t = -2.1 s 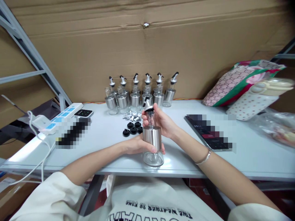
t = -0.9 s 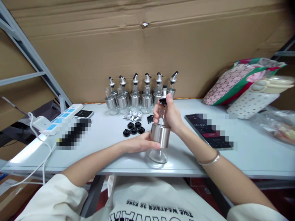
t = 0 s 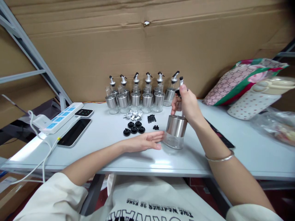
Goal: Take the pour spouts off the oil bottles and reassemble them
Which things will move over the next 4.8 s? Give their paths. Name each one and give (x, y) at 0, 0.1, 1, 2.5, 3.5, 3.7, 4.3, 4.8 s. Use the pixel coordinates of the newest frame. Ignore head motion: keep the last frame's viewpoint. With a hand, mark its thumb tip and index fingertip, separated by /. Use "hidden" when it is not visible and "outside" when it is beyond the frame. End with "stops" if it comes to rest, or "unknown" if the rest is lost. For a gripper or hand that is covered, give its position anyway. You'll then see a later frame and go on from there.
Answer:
glass oil bottle with steel sleeve: (177, 126) (177, 125) (169, 111) (172, 99) stops
silver pour spout body: (181, 85) (183, 85) (174, 93) (166, 98) (146, 124) (148, 127) (152, 126) (146, 126)
black spout flip lever: (181, 79) (184, 77) (172, 86) hidden (144, 117) (147, 119) stops
round black spout stopper: (179, 93) (180, 92) (174, 100) hidden (149, 128) (149, 133) stops
left hand: (162, 150)/(167, 133) (161, 149)/(168, 132) (163, 147)/(168, 140) (162, 143)/(167, 140) (151, 123)/(149, 137) (153, 126)/(147, 138) (153, 122)/(151, 137) (153, 124)/(149, 134)
right hand: (182, 82)/(172, 92) (183, 83)/(174, 90) (166, 97)/(170, 95) (162, 101)/(162, 102) (148, 125)/(146, 127) (149, 121)/(148, 125) (150, 116)/(150, 121) (147, 121)/(146, 115)

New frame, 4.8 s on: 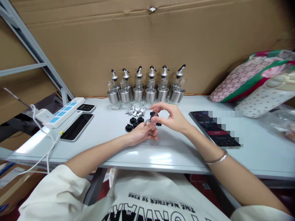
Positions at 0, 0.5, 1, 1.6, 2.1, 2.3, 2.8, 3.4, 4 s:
silver pour spout body: (149, 122) (151, 120) (150, 122) (150, 124) (151, 128) (152, 128) (156, 139) (152, 129) (152, 130)
black spout flip lever: (152, 114) (151, 114) (151, 116) (152, 118) (152, 120) (152, 121) (157, 116) (162, 111) (161, 114)
small black spout tip: hidden hidden hidden hidden hidden hidden (159, 131) (153, 122) (154, 123)
left hand: (157, 120)/(152, 130) (162, 131)/(157, 132) (161, 133)/(155, 127) (162, 135)/(155, 128) (163, 137)/(152, 141) (164, 137)/(154, 142) (168, 153)/(159, 149) (166, 138)/(160, 140) (166, 140)/(160, 141)
right hand: (150, 117)/(149, 110) (150, 121)/(148, 113) (149, 123)/(149, 115) (152, 123)/(150, 118) (146, 127)/(155, 123) (145, 126)/(155, 124) (154, 112)/(161, 123) (166, 111)/(166, 115) (165, 113)/(162, 114)

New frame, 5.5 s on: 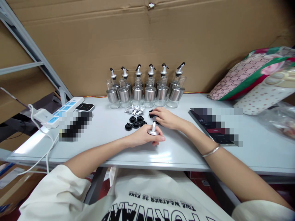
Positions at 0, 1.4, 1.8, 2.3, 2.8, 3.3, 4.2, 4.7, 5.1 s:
small black spout tip: (154, 122) (154, 122) (152, 121) (154, 118) (156, 116) (158, 113) (157, 118) (158, 120) (158, 122)
right hand: (155, 117)/(148, 114) (158, 116)/(152, 115) (153, 121)/(152, 124) (150, 120)/(158, 128) (152, 114)/(165, 120) (156, 111)/(159, 116) (157, 116)/(158, 121) (159, 119)/(158, 122) (165, 123)/(156, 120)

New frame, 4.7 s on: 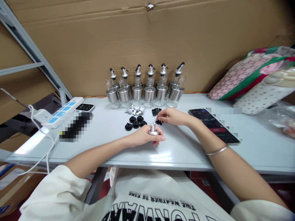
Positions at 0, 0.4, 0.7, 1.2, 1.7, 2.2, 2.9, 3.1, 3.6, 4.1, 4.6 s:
silver pour spout body: (153, 130) (153, 129) (153, 129) (153, 129) (153, 129) (153, 129) (153, 129) (153, 130) (150, 124) (148, 121) (152, 119)
round black spout stopper: hidden hidden hidden hidden hidden hidden hidden hidden (153, 128) (151, 121) (156, 116)
left hand: (167, 140)/(161, 139) (167, 139)/(161, 139) (166, 139)/(161, 139) (166, 137)/(160, 139) (166, 138)/(160, 139) (166, 138)/(161, 139) (166, 139)/(161, 139) (166, 138)/(161, 139) (154, 119)/(161, 132) (147, 112)/(159, 129) (150, 113)/(154, 130)
right hand: (159, 119)/(157, 122) (165, 123)/(156, 120) (163, 124)/(155, 120) (157, 118)/(153, 119) (155, 121)/(155, 123) (163, 124)/(155, 121) (160, 126)/(156, 121) (160, 126)/(156, 122) (150, 119)/(153, 121) (149, 124)/(151, 122) (156, 115)/(154, 121)

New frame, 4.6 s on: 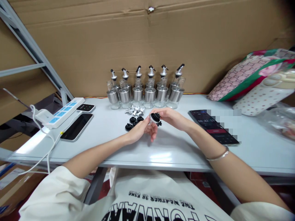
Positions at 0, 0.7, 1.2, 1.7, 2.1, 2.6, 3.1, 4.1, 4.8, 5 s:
silver pour spout body: (153, 120) (154, 120) (152, 120) (155, 116) (148, 113) (122, 90) (135, 103) (136, 106) stops
round black spout stopper: (156, 117) (155, 116) (155, 117) (160, 114) (156, 113) (170, 92) (157, 103) (145, 122) stops
left hand: (150, 114)/(154, 131) (157, 120)/(154, 128) (155, 126)/(148, 124) (153, 119)/(147, 122) (147, 110)/(137, 120) (117, 90)/(118, 100) (133, 102)/(133, 99) (145, 131)/(148, 115) (145, 129)/(146, 121) (145, 129)/(146, 121)
right hand: (156, 115)/(154, 122) (152, 111)/(154, 116) (152, 112)/(158, 117) (159, 105)/(164, 119) (151, 116)/(154, 116) (167, 98)/(168, 93) (158, 106)/(155, 102) (151, 120)/(145, 118) (152, 119)/(146, 121) (151, 119)/(146, 121)

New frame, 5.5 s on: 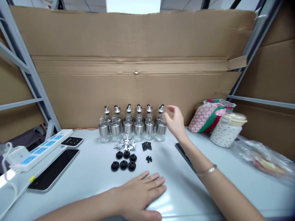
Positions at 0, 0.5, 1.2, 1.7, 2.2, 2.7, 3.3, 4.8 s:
glass oil bottle with steel sleeve: (158, 123) (158, 123) (158, 148) (145, 169) (141, 186) (144, 175) (145, 177) (164, 132)
silver and black pour spout: (161, 109) (161, 109) (174, 119) (146, 145) (148, 142) (150, 140) (152, 138) hidden
left hand: outside/(168, 187) outside/(168, 188) (161, 193)/(147, 155) (156, 186)/(147, 168) outside/(153, 206) (143, 208)/(155, 187) (146, 211)/(156, 188) (149, 191)/(160, 183)
right hand: (165, 114)/(165, 109) (159, 108)/(160, 110) (158, 117)/(167, 120) (136, 129)/(132, 131) (136, 129)/(135, 131) (148, 124)/(144, 129) (141, 145)/(147, 148) (168, 124)/(167, 118)

